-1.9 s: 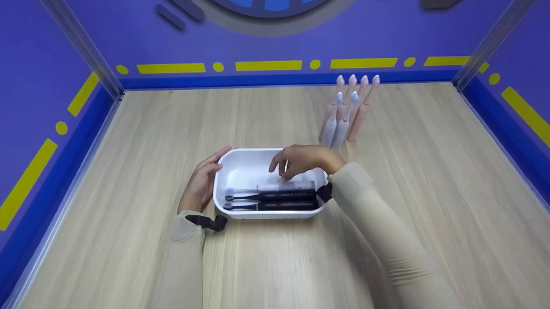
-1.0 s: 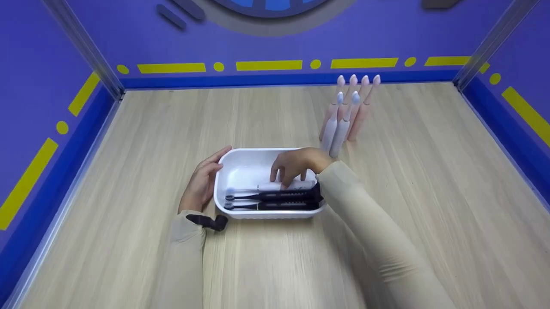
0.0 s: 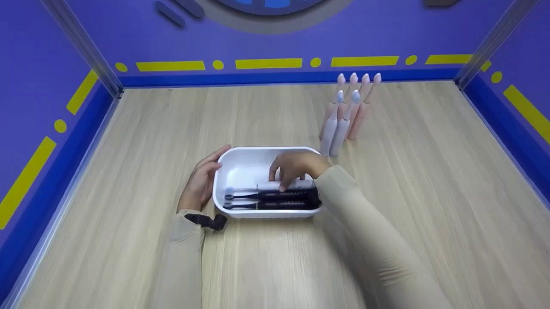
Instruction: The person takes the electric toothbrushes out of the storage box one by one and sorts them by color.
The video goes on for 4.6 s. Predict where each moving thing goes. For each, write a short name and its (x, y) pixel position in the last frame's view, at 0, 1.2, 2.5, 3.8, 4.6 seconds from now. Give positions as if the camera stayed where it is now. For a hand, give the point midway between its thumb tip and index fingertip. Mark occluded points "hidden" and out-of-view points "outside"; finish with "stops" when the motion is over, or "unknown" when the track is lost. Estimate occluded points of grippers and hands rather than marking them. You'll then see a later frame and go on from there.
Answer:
white electric toothbrush: (271, 185) (271, 185) (269, 182) (269, 163) (278, 148)
right hand: (280, 190) (280, 190) (278, 187) (279, 169) (286, 156)

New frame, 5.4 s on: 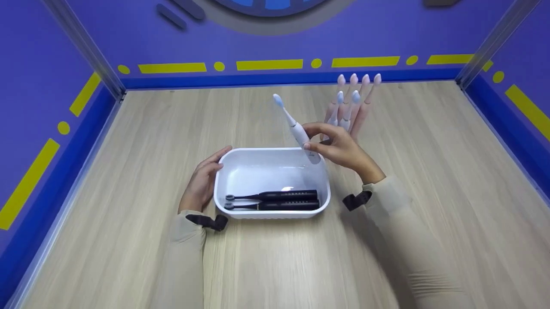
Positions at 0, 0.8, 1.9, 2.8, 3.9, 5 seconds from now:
white electric toothbrush: (298, 131) (321, 128) (343, 125) (361, 124) (360, 124) (358, 128)
right hand: (306, 143) (326, 138) (345, 136) (359, 133) stops

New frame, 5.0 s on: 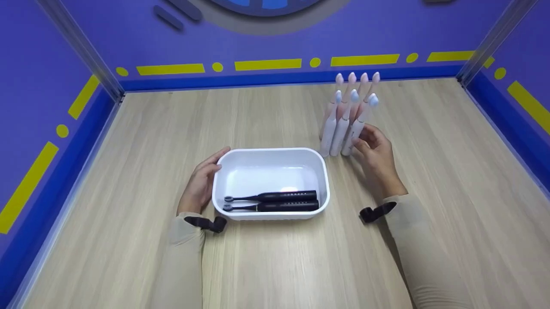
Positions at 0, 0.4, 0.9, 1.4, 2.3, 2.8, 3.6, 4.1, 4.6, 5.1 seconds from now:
right hand: (357, 136) (356, 136) (356, 136) (357, 137) (355, 137) (358, 136) (373, 125) (375, 122) (360, 128) (322, 152)

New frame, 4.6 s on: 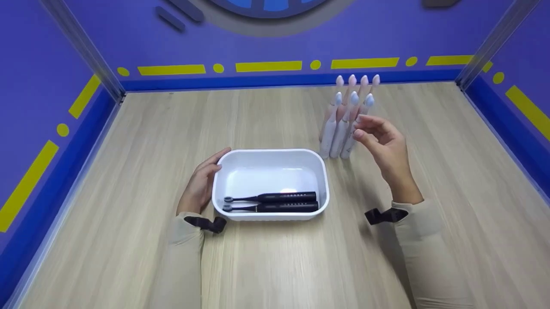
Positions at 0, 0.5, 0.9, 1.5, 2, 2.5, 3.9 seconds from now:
right hand: (360, 130) (322, 153) (305, 166) (295, 178) (286, 181) (281, 186) (283, 199)

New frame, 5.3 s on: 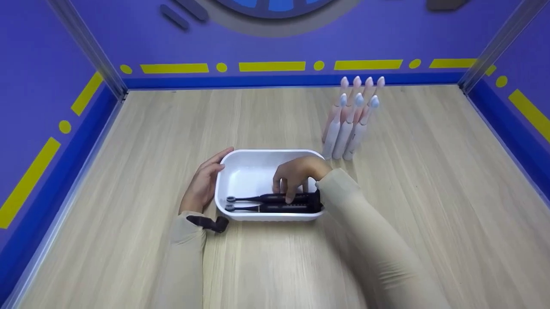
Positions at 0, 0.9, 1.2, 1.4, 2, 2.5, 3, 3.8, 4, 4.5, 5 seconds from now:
black electric toothbrush: (273, 198) (274, 198) (273, 197) (272, 194) (271, 184) (271, 177) (272, 171) (279, 161) (283, 158) (297, 147) (316, 140)
right hand: (287, 201) (288, 201) (288, 201) (287, 198) (286, 191) (285, 185) (286, 180) (292, 171) (294, 168) (305, 160) (322, 152)

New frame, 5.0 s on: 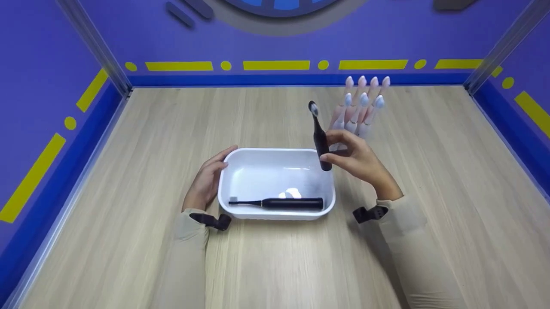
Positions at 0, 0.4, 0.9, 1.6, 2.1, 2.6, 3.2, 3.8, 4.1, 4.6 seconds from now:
black electric toothbrush: (321, 139) (335, 134) (349, 132) (346, 140) (342, 144) (342, 146) stops
right hand: (326, 152) (339, 148) (349, 147) (346, 153) (344, 157) (343, 158) (343, 158) (342, 162) stops

